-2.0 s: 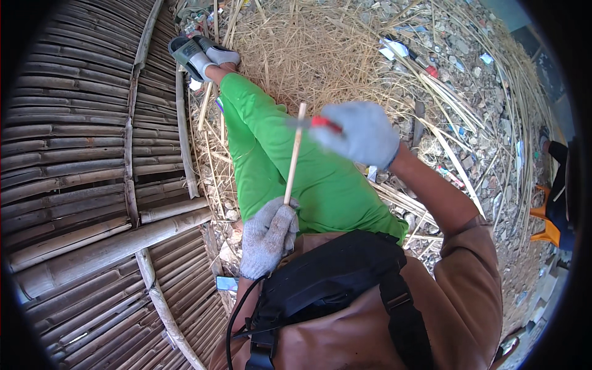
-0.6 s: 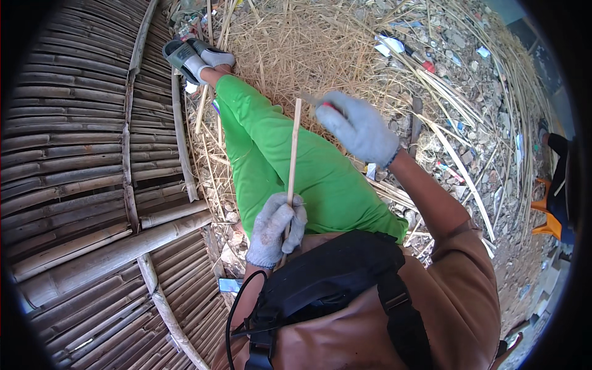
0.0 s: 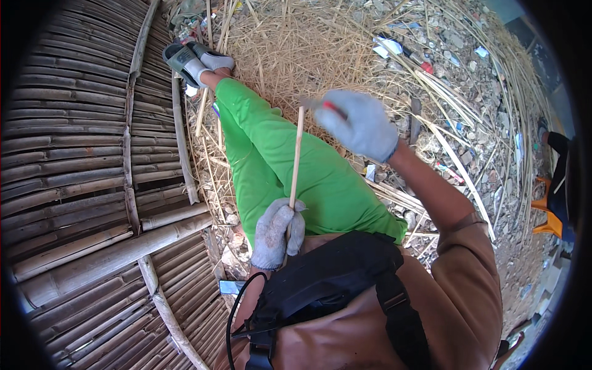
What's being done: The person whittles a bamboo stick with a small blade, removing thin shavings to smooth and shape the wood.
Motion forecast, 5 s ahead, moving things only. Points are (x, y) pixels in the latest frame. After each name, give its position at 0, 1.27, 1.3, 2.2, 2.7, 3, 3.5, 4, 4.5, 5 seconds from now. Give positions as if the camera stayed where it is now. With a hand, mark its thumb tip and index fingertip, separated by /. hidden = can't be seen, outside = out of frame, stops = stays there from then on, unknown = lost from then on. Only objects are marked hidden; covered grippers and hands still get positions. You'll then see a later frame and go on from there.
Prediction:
thin bamboo stick: (295, 178) (309, 152) (310, 153) (212, 161) (141, 41) (261, 99) (278, 161) (285, 154) (284, 167) (286, 164)
red utility knife: (331, 108) (357, 65) (361, 62) (312, 109) (254, 58) (282, 9) (304, 133) (308, 139) stops
left hand: (287, 205)/(300, 207) (281, 225)/(289, 227) (277, 228)/(285, 230) (204, 181)/(209, 166) (110, 35)/(133, 26) (244, 83)/(238, 68) (276, 205)/(285, 204) (281, 201)/(285, 205) (275, 221)/(278, 224) (277, 211)/(278, 212)
right hand: (316, 118)/(331, 117) (330, 60)/(335, 67) (338, 52)/(342, 60) (294, 88)/(292, 106) (231, 80)/(257, 60) (245, 18)/(256, 34) (295, 136)/(311, 130) (298, 144)/(315, 139) (298, 148)/(311, 141) (297, 145)/(319, 147)

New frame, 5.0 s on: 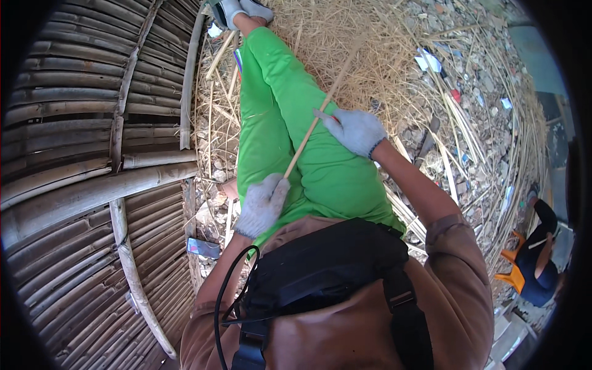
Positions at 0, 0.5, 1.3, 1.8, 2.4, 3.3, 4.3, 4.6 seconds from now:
thin bamboo stick: (308, 135) (302, 137) (296, 144) (307, 133) (338, 107) (308, 132) (300, 139) (304, 128)
left hand: (286, 182)/(284, 183) (289, 166)/(293, 173) (263, 205)/(272, 211) (273, 194)/(281, 202) (283, 186)/(290, 193) (279, 182)/(287, 190) (278, 193)/(282, 198) (289, 168)/(292, 175)
right hand: (324, 119)/(342, 129) (320, 121)/(340, 132) (316, 127)/(338, 133) (321, 116)/(340, 121) (387, 71)/(390, 69) (323, 110)/(340, 118) (321, 114)/(336, 119) (315, 114)/(331, 122)

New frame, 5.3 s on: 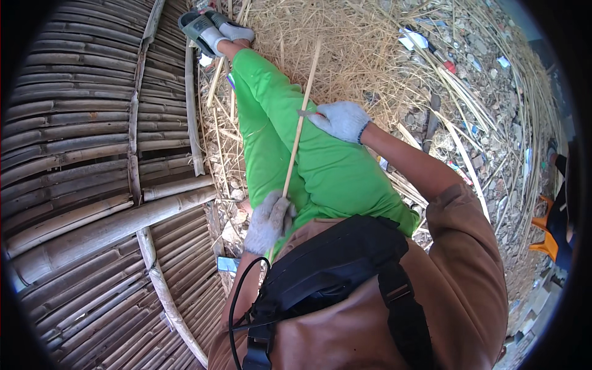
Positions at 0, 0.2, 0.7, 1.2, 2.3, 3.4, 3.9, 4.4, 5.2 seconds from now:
thin bamboo stick: (296, 144) (300, 131) (298, 143) (302, 137) (300, 137) (298, 133) (295, 151) (301, 137) (297, 144)
left hand: (284, 199)/(290, 203) (290, 167)/(295, 172) (286, 186)/(292, 189) (291, 178)/(296, 183) (291, 169)/(293, 174) (287, 165)/(292, 168) (282, 202)/(288, 204) (293, 157)/(296, 160) (283, 187)/(288, 194)

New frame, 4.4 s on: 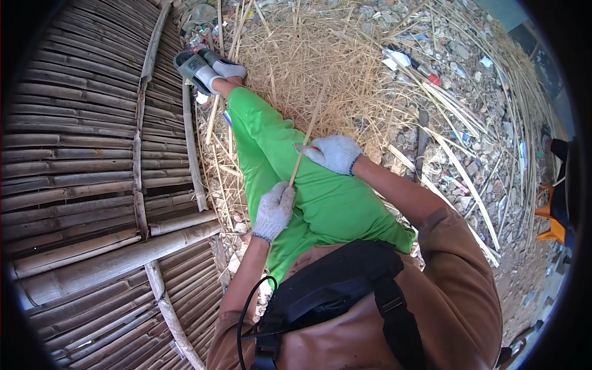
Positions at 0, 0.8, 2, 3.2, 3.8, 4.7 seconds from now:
thin bamboo stick: (296, 169) (293, 177) (294, 178) (287, 198) (289, 180) (286, 194)
left hand: (290, 189)/(293, 191) (282, 218)/(288, 224) (285, 211)/(285, 211) (273, 248)/(274, 247) (280, 215)/(286, 222) (270, 243)/(276, 246)

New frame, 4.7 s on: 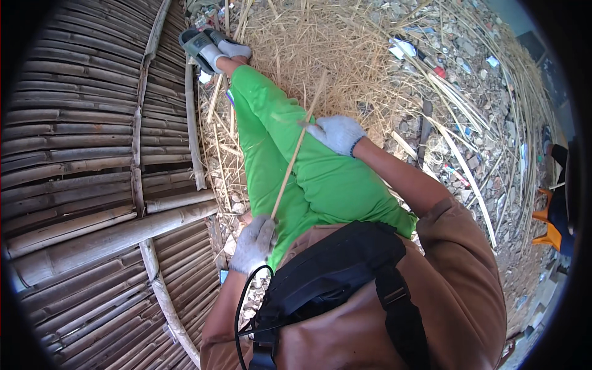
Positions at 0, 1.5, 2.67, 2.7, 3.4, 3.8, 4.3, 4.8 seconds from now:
thin bamboo stick: (289, 171) (287, 157) (271, 187) (269, 190) (285, 158) (269, 187) (285, 149) (269, 180)
left hand: (270, 220)/(276, 225) (273, 190)/(269, 191) (251, 231)/(249, 232) (248, 236)/(247, 237) (272, 187)/(269, 188) (247, 234)/(243, 231) (272, 175)/(268, 172) (246, 225)/(241, 224)

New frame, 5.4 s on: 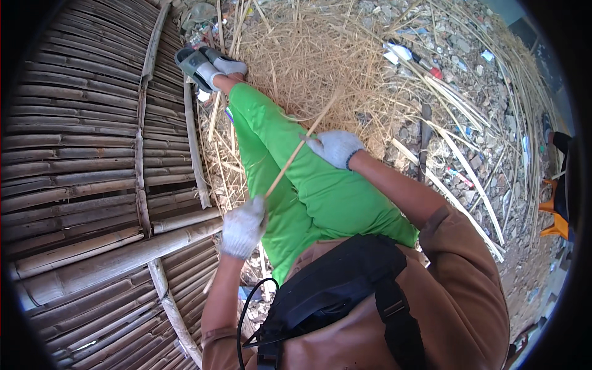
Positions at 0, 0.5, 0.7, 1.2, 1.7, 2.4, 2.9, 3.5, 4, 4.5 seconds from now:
thin bamboo stick: (276, 181) (281, 176) (283, 167) (269, 196) (276, 182) (280, 169) (260, 207) (276, 172) (261, 192) (275, 176)
left hand: (264, 211)/(258, 208) (269, 204)/(264, 205) (275, 191)/(268, 191) (248, 238)/(243, 240) (264, 207)/(259, 209) (273, 185)/(270, 186) (241, 243)/(239, 244) (269, 191)/(265, 189) (237, 233)/(234, 231) (260, 203)/(254, 201)

